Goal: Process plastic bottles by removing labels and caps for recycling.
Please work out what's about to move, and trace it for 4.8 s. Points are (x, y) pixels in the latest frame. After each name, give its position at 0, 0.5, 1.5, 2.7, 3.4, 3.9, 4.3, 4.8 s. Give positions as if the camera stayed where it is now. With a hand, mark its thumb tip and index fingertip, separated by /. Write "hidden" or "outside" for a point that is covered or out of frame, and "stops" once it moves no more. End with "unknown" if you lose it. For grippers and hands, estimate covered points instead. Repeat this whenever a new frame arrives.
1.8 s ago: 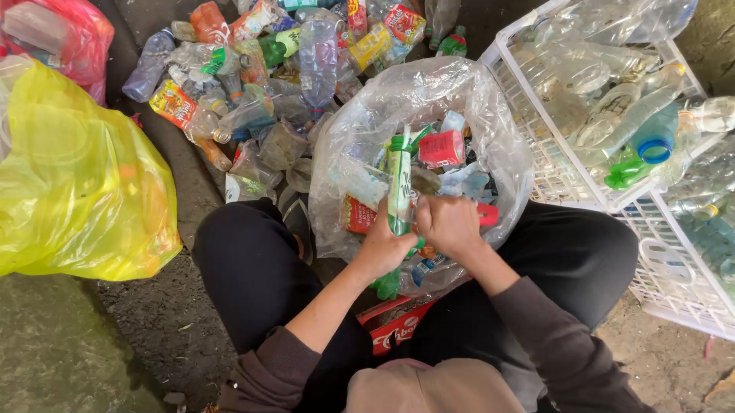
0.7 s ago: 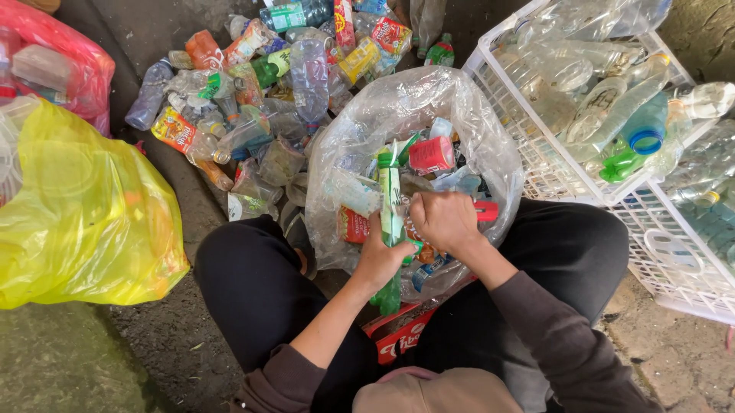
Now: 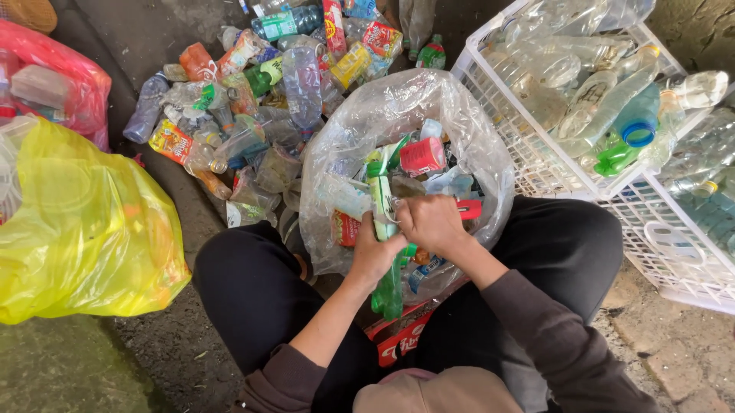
red-handled utility knife: (465, 209) (473, 207) (480, 201) (476, 219) (467, 214) (469, 212) (470, 214) (460, 220)
left hand: (411, 240)/(395, 216) (407, 240)/(388, 222) (415, 252)/(398, 228) (408, 240)/(394, 210) (395, 248)/(387, 207) (398, 253)/(392, 212) (396, 253)/(389, 208) (400, 248)/(389, 206)
right hand: (400, 206)/(418, 222) (404, 189)/(420, 210) (418, 179)/(431, 201) (409, 199)/(425, 219) (401, 210)/(412, 222) (406, 205)/(416, 220) stops

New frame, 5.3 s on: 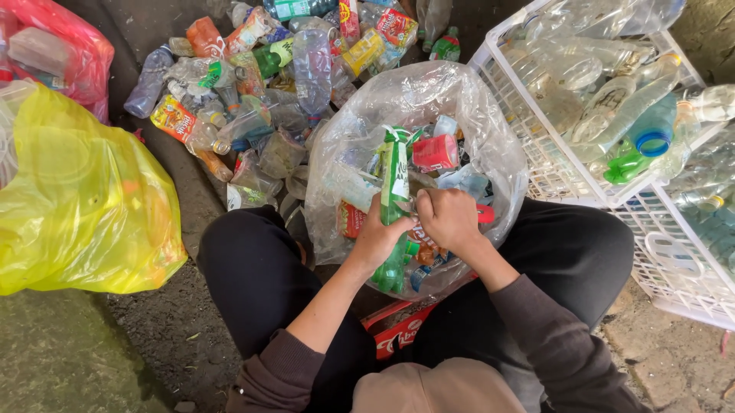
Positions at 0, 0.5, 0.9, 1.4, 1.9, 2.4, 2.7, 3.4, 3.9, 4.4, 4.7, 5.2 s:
red-handled utility knife: (482, 215) (485, 204) (486, 200) (485, 211) (480, 210) (483, 204) (496, 196) (484, 204) (491, 218) (431, 183) (490, 207) (498, 201)
left hand: (421, 220)/(406, 196) (416, 231)/(408, 197) (415, 230)/(406, 193) (418, 234)/(409, 208) (419, 227)/(396, 179) (405, 225)/(395, 176) (411, 238)/(405, 198) (412, 229)/(405, 196) (421, 231)/(404, 202) (426, 223)/(395, 183) (421, 233)/(409, 181) (412, 235)/(409, 200)
right hand: (419, 194)/(433, 213) (422, 191)/(432, 209) (421, 186)/(430, 204) (424, 184)/(431, 203) (416, 198)/(431, 217) (417, 194)/(429, 211) (430, 178)/(441, 197) (418, 196)/(429, 211) (439, 172)/(440, 195) (445, 169)/(445, 200) (428, 185)/(440, 203) (433, 184)/(437, 197)

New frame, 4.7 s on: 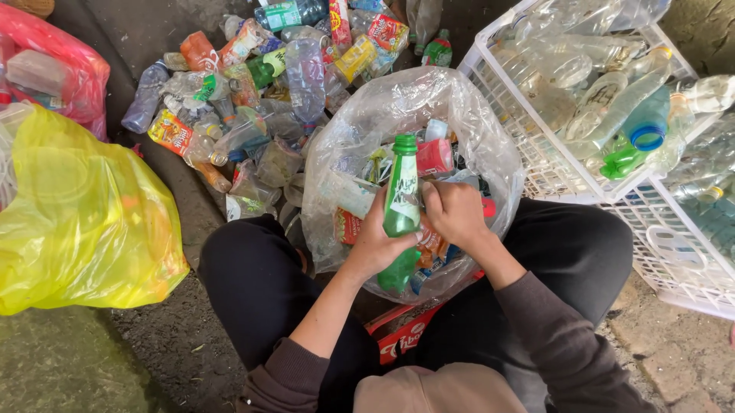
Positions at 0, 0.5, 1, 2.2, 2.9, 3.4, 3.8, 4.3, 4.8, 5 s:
green plastic bottle with white label: (401, 215) (397, 221) (401, 231) (394, 229) (393, 229) (392, 230) (396, 228) (396, 220) (394, 211) (388, 210)
red-handled utility knife: (486, 208) (493, 202) (493, 210) (487, 203) (482, 205) (490, 204) (495, 192) (432, 179) (418, 183) (480, 228)
left hand: (417, 237)/(404, 185) (408, 239)/(404, 204) (415, 247)/(409, 218) (405, 238)/(399, 214) (409, 238)/(399, 215) (402, 241)/(396, 207) (411, 248)/(403, 215) (418, 231)/(398, 205) (412, 213)/(402, 191) (405, 227)/(393, 195)
right hand: (423, 188)/(436, 206) (428, 187)/(432, 199) (433, 173)/(439, 193) (421, 186)/(434, 201) (415, 190)/(430, 209) (425, 179)/(436, 199) (428, 174)/(439, 193) (429, 159)/(438, 174) (416, 188)/(421, 186) (413, 201)/(417, 205)

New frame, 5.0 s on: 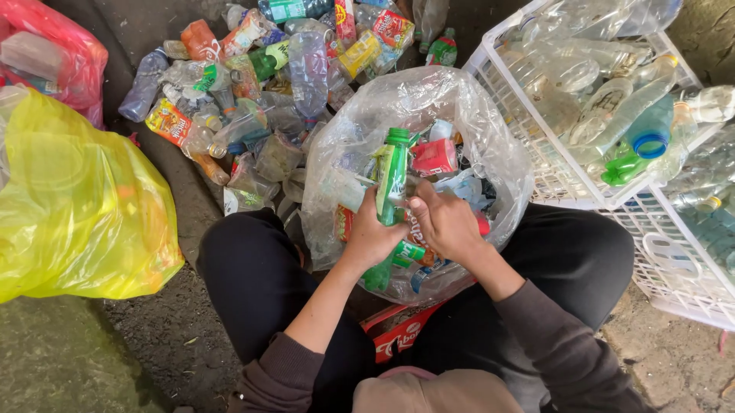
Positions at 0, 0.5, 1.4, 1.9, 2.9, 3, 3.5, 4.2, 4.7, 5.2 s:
red-handled utility knife: (480, 226) (482, 211) (478, 208) (476, 216) (471, 220) (467, 226) (484, 220) (479, 214) (480, 217) (428, 182)
left hand: (406, 223)/(394, 191) (412, 226)/(404, 211) (409, 227)/(400, 209) (409, 230)/(394, 209) (414, 227)/(400, 209) (407, 221)/(391, 204) (408, 222)/(392, 187) (411, 226)/(403, 205) (407, 223)/(398, 196) (413, 231)/(403, 208)
right hand: (414, 198)/(418, 202) (414, 200)/(420, 206) (413, 195)/(419, 201) (412, 195)/(423, 211) (411, 180)/(418, 199) (409, 193)/(416, 211) (429, 178)/(428, 170) (412, 187)/(423, 205) (413, 192)/(426, 211) (436, 174)/(436, 195)

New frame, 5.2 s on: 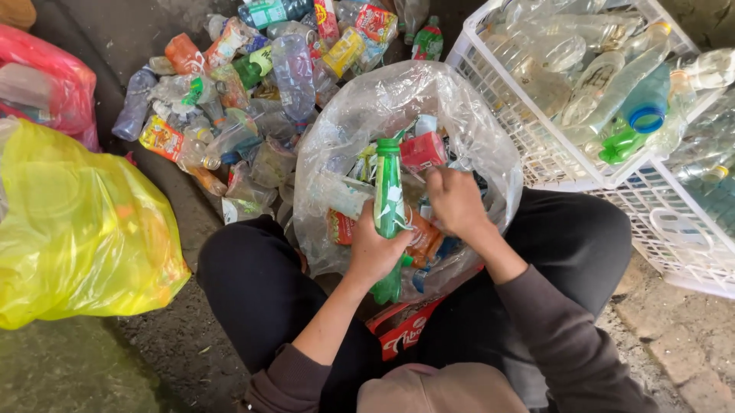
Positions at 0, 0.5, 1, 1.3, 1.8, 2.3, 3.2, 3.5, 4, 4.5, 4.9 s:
red-handled utility knife: (420, 180) (482, 202) (471, 210) (473, 210) (466, 203) (478, 206) (481, 201) (484, 196) (477, 210) stops
left hand: (407, 232)/(395, 210) (408, 234)/(399, 214) (398, 233)/(384, 212) (401, 231)/(383, 205) (402, 228)/(383, 199) (400, 236)/(387, 218) (403, 242)/(394, 218) (397, 242)/(386, 211) (404, 241)/(374, 196) (407, 243)/(401, 205) (408, 233)/(391, 193)
right hand: (427, 172)/(431, 193) (413, 192)/(414, 194) (404, 198)/(414, 209) (407, 180)/(417, 197) (399, 187)/(404, 196) (411, 186)/(422, 203) (410, 188)/(422, 199) (413, 183)/(425, 192) (416, 181)/(420, 198) (420, 172)/(423, 189) (412, 197)/(422, 208)

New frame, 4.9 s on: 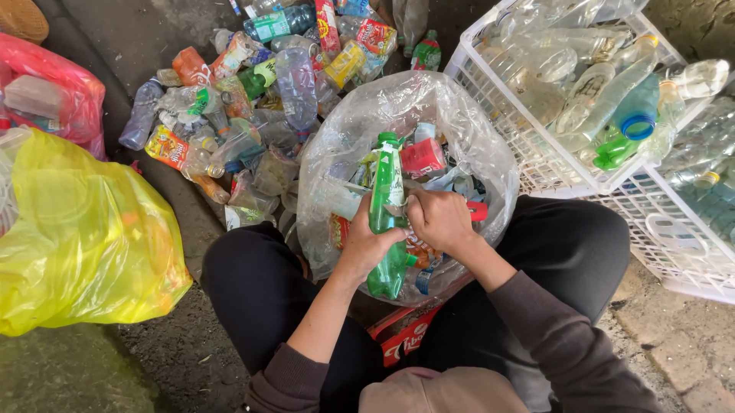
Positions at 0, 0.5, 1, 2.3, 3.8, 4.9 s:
green plastic bottle with white label: (387, 216) (398, 229) (385, 217) (393, 223) (386, 231) (423, 246)
red-handled utility knife: (474, 211) (488, 196) (473, 209) (479, 208) (440, 190) (494, 215)
left hand: (407, 235)/(391, 196) (420, 239)/(409, 214) (410, 227)/(395, 204) (414, 238)/(402, 215) (406, 239)/(395, 228) (405, 272)/(417, 227)
right hand: (411, 200)/(421, 211) (423, 170)/(433, 184) (409, 197)/(421, 208) (417, 192)/(424, 206) (435, 157)/(433, 182) (417, 198)/(435, 172)

